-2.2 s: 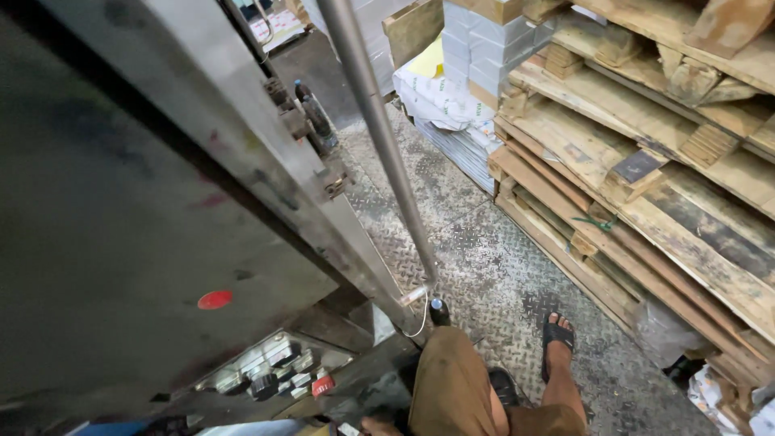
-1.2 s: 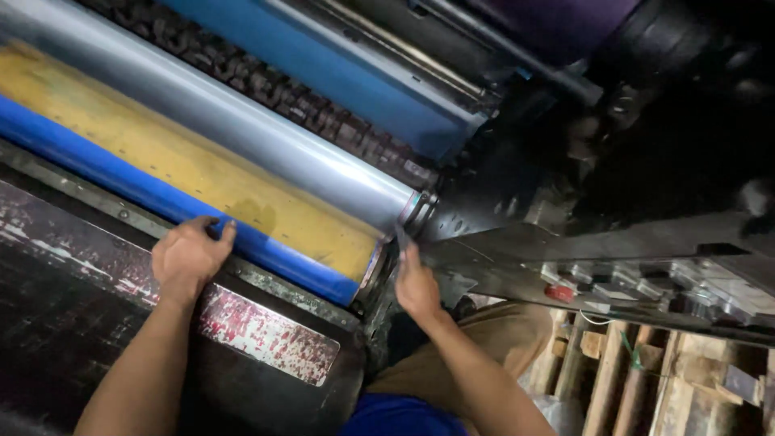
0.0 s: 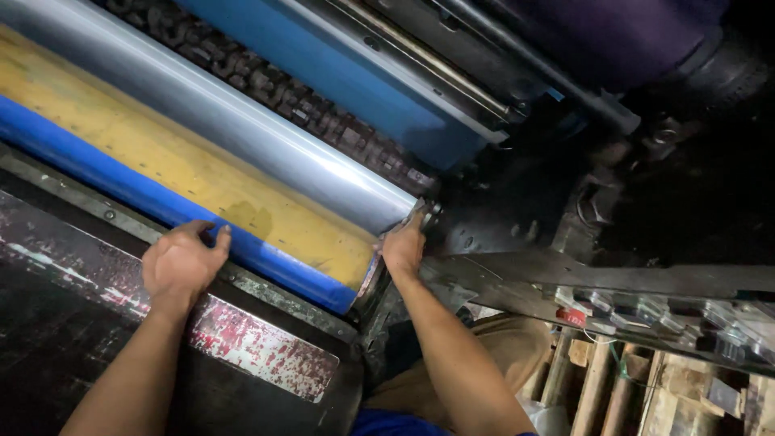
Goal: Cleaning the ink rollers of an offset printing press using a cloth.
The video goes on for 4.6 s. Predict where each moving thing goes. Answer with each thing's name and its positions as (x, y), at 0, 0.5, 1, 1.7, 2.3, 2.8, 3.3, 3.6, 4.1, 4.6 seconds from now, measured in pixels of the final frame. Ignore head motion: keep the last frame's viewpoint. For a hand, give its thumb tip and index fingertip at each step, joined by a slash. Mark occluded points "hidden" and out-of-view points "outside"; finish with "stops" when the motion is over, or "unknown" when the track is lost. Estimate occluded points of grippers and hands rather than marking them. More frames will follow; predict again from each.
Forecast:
right hand: (401, 221)/(414, 207) (405, 221)/(409, 216) (399, 229)/(414, 213) (401, 218)/(403, 213) (396, 219)/(410, 189) (387, 234)/(409, 200) (394, 241)/(415, 220) (402, 241)/(419, 227) (398, 237)/(414, 225) (399, 231)/(418, 218)

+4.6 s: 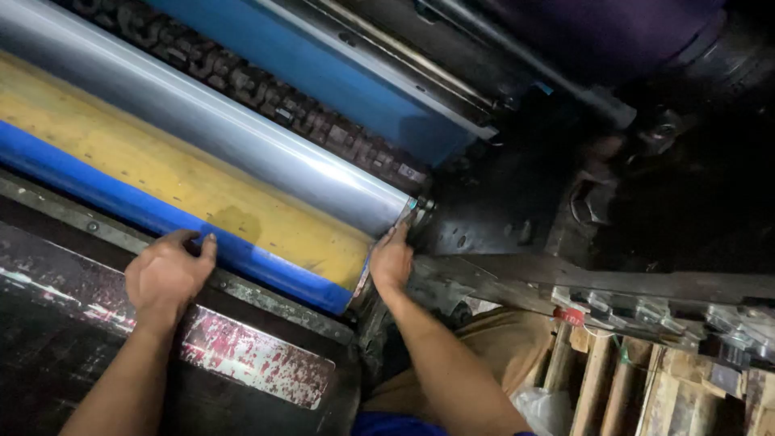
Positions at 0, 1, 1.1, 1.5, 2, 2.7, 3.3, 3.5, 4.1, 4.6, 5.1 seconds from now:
small flat metal scraper: (403, 219) (399, 237) (394, 241) (388, 245) (391, 238) (389, 240) (399, 225) (400, 221) (404, 219) (406, 208) (396, 230)
right hand: (389, 230)/(409, 216) (394, 242)/(396, 241) (392, 248)/(391, 253) (385, 233)/(376, 238) (385, 236)/(376, 244) (385, 240)/(382, 237) (392, 224)/(385, 226) (390, 224)/(383, 223) (389, 219)/(381, 218) (392, 217)/(384, 219) (391, 234)/(389, 235)

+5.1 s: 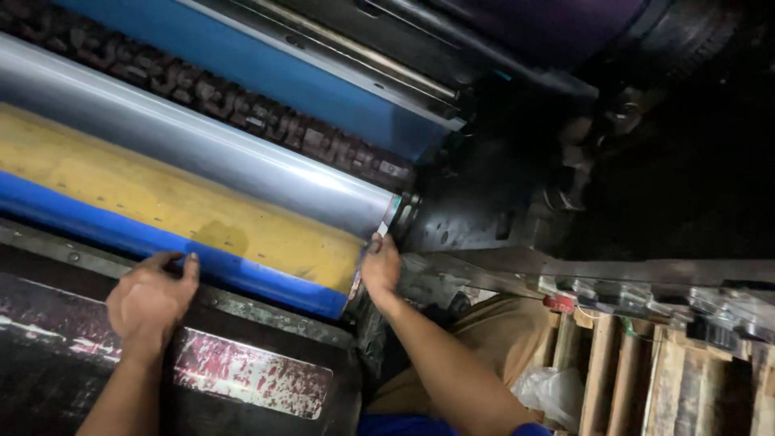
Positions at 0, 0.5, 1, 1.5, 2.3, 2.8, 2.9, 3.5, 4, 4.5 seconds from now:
small flat metal scraper: (381, 231) (386, 221) (385, 214) (391, 209) (392, 204) (383, 230) (372, 245) (368, 250) (375, 243) (375, 245)
right hand: (377, 236)/(376, 237) (376, 225)/(374, 230) (379, 221)/(377, 219) (378, 219)/(376, 214) (373, 219)/(377, 214) (377, 228)/(379, 231) (369, 246)/(370, 249) (366, 255)/(366, 257) (371, 238)/(368, 240) (372, 242)/(369, 246)

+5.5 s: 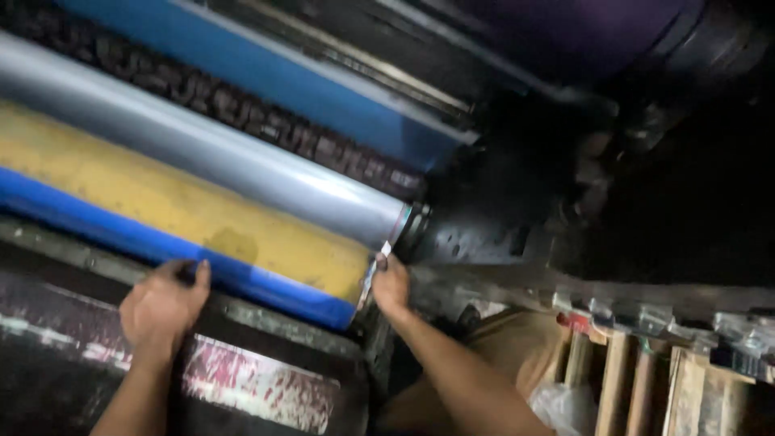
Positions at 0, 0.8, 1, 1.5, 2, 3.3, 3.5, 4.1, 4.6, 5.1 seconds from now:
small flat metal scraper: (385, 251) (387, 237) (387, 246) (388, 246) (385, 241) (391, 229) stops
right hand: (379, 241)/(378, 249) (383, 241)/(380, 238) (383, 244)/(382, 243) (386, 244)/(384, 248) (374, 248)/(376, 248) (385, 230)/(377, 234) (386, 230)/(378, 234) (388, 233)/(383, 238) (386, 231)/(377, 237) (379, 236)/(389, 232)

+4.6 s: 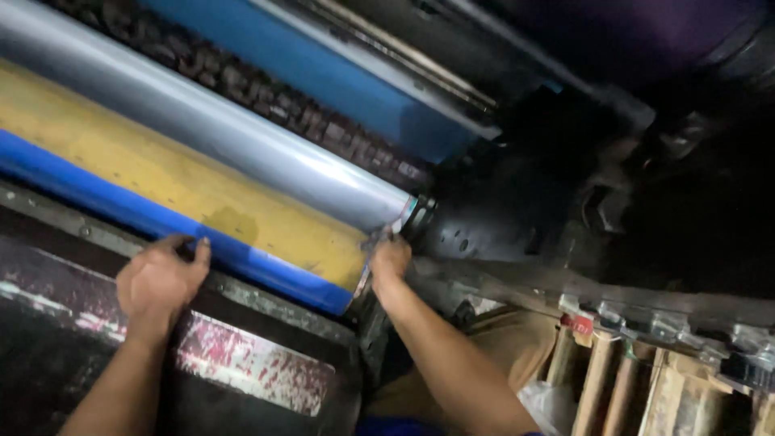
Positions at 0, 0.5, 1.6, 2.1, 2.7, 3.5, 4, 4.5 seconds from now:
small flat metal scraper: (395, 228) (396, 228) (400, 217) (397, 218) (385, 248) (388, 236) (389, 235) (391, 230)
right hand: (388, 227)/(378, 233) (380, 232)/(391, 228) (393, 225)/(385, 226) (389, 219)/(380, 224) (382, 247)/(376, 250) (384, 238)/(378, 245) (377, 248)/(378, 246) (382, 240)/(375, 242)

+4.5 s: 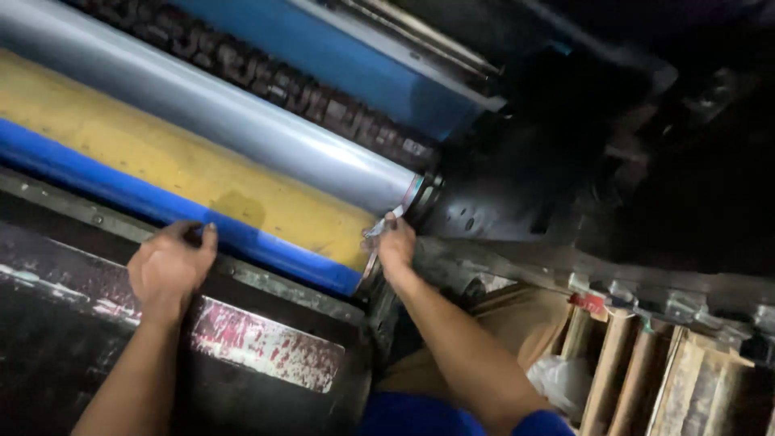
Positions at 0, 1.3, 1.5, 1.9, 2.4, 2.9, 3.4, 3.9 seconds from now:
small flat metal scraper: (394, 216) (399, 217) (395, 218) (396, 218) (392, 241) (437, 290) (482, 298) (477, 295)
dark cleaning cloth: (409, 337) (409, 337) (409, 337) (409, 337) (409, 337) (409, 337) (433, 323) (389, 298)
left hand: (208, 235)/(187, 232) (214, 242)/(191, 239) (212, 240)/(192, 236) (209, 243)/(186, 241) (208, 239)/(187, 235) (223, 252)/(209, 258) (414, 343)/(433, 316) (365, 277)/(370, 275)
right hand: (385, 226)/(379, 229) (390, 225)/(384, 225) (389, 222)/(381, 227) (387, 220)/(378, 225) (390, 245)/(388, 254) (434, 301)/(427, 304) (475, 305)/(468, 308) (469, 303)/(463, 306)

